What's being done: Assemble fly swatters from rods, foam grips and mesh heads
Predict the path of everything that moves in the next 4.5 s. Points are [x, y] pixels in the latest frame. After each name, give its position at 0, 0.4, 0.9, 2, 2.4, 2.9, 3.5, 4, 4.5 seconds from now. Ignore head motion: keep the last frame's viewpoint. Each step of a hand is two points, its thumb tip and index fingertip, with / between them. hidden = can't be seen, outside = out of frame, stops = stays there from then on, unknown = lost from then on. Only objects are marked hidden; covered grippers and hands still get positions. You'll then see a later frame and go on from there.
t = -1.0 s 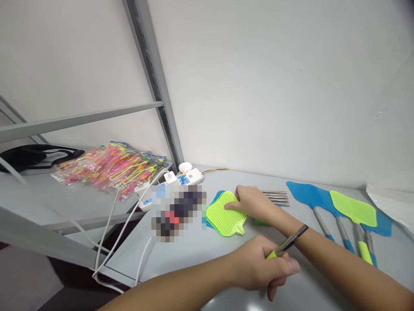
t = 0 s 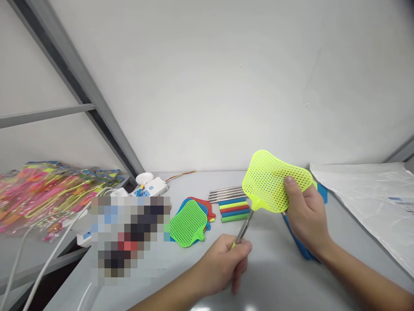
metal rod with yellow foam grip: [237, 241] [237, 240] [238, 239] [229, 252] [229, 250] [228, 251] [225, 251] [232, 230] [209, 284]
neon yellow mesh head: [274, 181] [273, 184] [276, 185] [267, 189] [268, 186] [267, 189] [264, 191] [262, 190] [255, 199]
left hand: [251, 244]/[239, 271] [250, 240]/[245, 261] [250, 238]/[245, 260] [240, 234]/[237, 262] [240, 230]/[238, 259] [239, 228]/[239, 256] [236, 228]/[232, 254] [239, 230]/[237, 243] [239, 225]/[238, 249]
right hand: [286, 178]/[276, 167] [283, 182]/[274, 175] [287, 181]/[277, 174] [276, 183]/[271, 186] [279, 181]/[278, 190] [279, 185]/[274, 188] [273, 190]/[267, 188] [272, 189]/[266, 181] [260, 200]/[275, 225]

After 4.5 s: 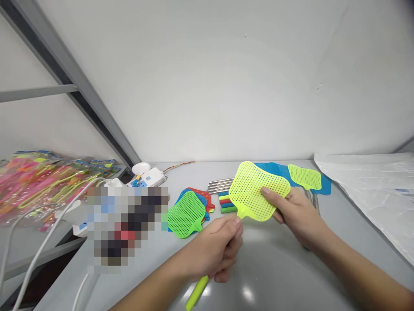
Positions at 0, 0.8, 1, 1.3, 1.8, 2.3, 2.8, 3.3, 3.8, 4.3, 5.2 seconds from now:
metal rod with yellow foam grip: [207, 276] [246, 224] [246, 225] [256, 221] [261, 214] [267, 208] [289, 197] [287, 197] [297, 194] [312, 184] [271, 188]
neon yellow mesh head: [257, 191] [324, 144] [333, 142] [368, 126] [383, 103] [407, 86] outside outside outside outside outside
left hand: [239, 217]/[237, 241] [244, 221]/[237, 244] [244, 223]/[236, 246] [245, 228]/[237, 250] [244, 226]/[234, 249] [242, 227]/[234, 249] [241, 229]/[231, 254] [239, 227]/[230, 251] [248, 227]/[234, 250] [234, 224]/[229, 245] unknown
right hand: [262, 192]/[277, 217] [268, 186]/[260, 199] [277, 182]/[266, 193] [311, 158]/[299, 170] [277, 184]/[267, 202] [268, 192]/[259, 209] [322, 158]/[325, 187] [336, 151]/[320, 163] [350, 147]/[339, 168] [350, 152]/[332, 164] [297, 173]/[278, 185]

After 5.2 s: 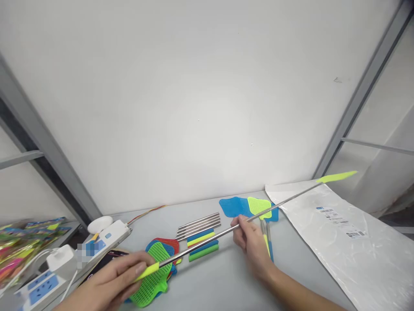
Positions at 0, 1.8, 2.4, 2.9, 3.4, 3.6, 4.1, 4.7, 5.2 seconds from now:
metal rod with yellow foam grip: [226, 232] [219, 229] [197, 234] [178, 230] [181, 229] [182, 231] [206, 240] [204, 255] [205, 251]
neon yellow mesh head: [338, 177] [307, 201] [274, 209] [246, 204] [250, 201] [252, 199] [267, 195] [245, 211] [237, 204]
right hand: [242, 215]/[232, 227] [255, 202]/[239, 202] [254, 201]/[241, 200] [251, 204]/[236, 201] [251, 200]/[251, 207] [253, 200]/[254, 207] [254, 200]/[250, 205] [231, 219]/[224, 227] [214, 238]/[209, 239]

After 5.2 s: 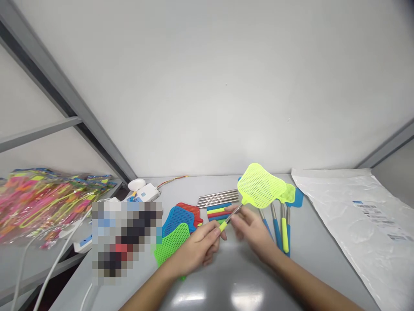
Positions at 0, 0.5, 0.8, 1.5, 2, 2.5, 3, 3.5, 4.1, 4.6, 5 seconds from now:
metal rod with yellow foam grip: [224, 224] [277, 210] [288, 217] [273, 223] [272, 224] [273, 228] [274, 222] [272, 217] [268, 212] [272, 216] [270, 227]
neon yellow mesh head: [261, 186] [293, 156] [279, 169] [264, 177] [261, 181] [260, 184] [262, 184] [261, 185] [256, 181] [259, 181] [259, 184]
bunch of assembled fly swatters: [278, 214] [278, 214] [278, 214] [278, 214] [278, 214] [278, 214] [287, 211] [281, 207] [275, 203] [279, 203] [268, 202]
left hand: [221, 228]/[225, 240] [271, 234]/[263, 239] [282, 262]/[268, 248] [284, 258]/[269, 248] [280, 251]/[269, 247] [284, 260]/[269, 248] [283, 261]/[274, 228] [281, 254]/[283, 227] [280, 246]/[277, 222] [276, 247]/[280, 220] [269, 254]/[269, 232]
right hand: [234, 214]/[228, 213] [274, 196]/[274, 204] [278, 196]/[289, 210] [269, 201]/[272, 213] [266, 202]/[270, 212] [266, 205]/[270, 213] [282, 199]/[286, 207] [280, 222]/[281, 209] [279, 216]/[277, 204] [279, 217]/[276, 204] [281, 218]/[280, 204]

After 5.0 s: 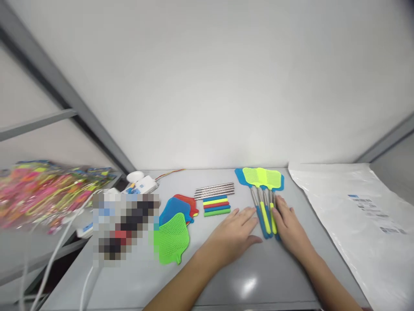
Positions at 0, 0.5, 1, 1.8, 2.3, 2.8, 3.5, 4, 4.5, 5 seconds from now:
green mesh head: [172, 239] [168, 247] [211, 252] [206, 254] [197, 264] stops
telescopic metal rod: hidden hidden [212, 188] [254, 207] [260, 207] [266, 207] [268, 202] [237, 200] [234, 199] [225, 203]
green foam grip: [217, 213] [217, 213] [217, 213] [217, 213] [218, 215] [219, 219] [227, 223] [225, 222] stops
left hand: [259, 241]/[260, 222] [177, 274]/[182, 262] [230, 270]/[226, 256] [227, 264]/[222, 237] [205, 222]/[204, 217] [208, 224]/[206, 221] [235, 223]/[235, 219] [230, 222]/[231, 216] [229, 222]/[231, 216] [225, 222]/[228, 218]
right hand: [274, 210]/[274, 197] [223, 208]/[220, 203] [208, 187]/[209, 189] [247, 192]/[250, 194] [254, 191]/[258, 193] [259, 192]/[263, 194] [271, 183]/[261, 191] [234, 183]/[226, 195] [230, 182]/[222, 196] [213, 195]/[207, 207]

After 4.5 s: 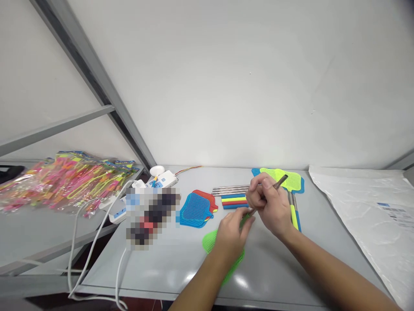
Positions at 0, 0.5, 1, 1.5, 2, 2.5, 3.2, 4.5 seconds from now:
telescopic metal rod: [267, 195] [254, 198] [257, 204] [257, 204] [257, 206] [255, 209] [283, 196] [201, 233]
green foam grip: [245, 219] [244, 219] [246, 219] [249, 218] [249, 218] [249, 219] [263, 210] [194, 267]
left hand: [252, 219]/[253, 213] [247, 218]/[250, 214] [250, 220]/[253, 218] [256, 230]/[252, 213] [254, 234]/[248, 221] [252, 234]/[248, 218] [251, 222]/[247, 226] [199, 229]/[201, 252]
right hand: [263, 179]/[254, 191] [243, 191]/[236, 202] [249, 185]/[242, 201] [252, 183]/[245, 198] [250, 188]/[245, 204] [246, 194]/[245, 209] [286, 172]/[283, 183] [233, 274]/[224, 225]

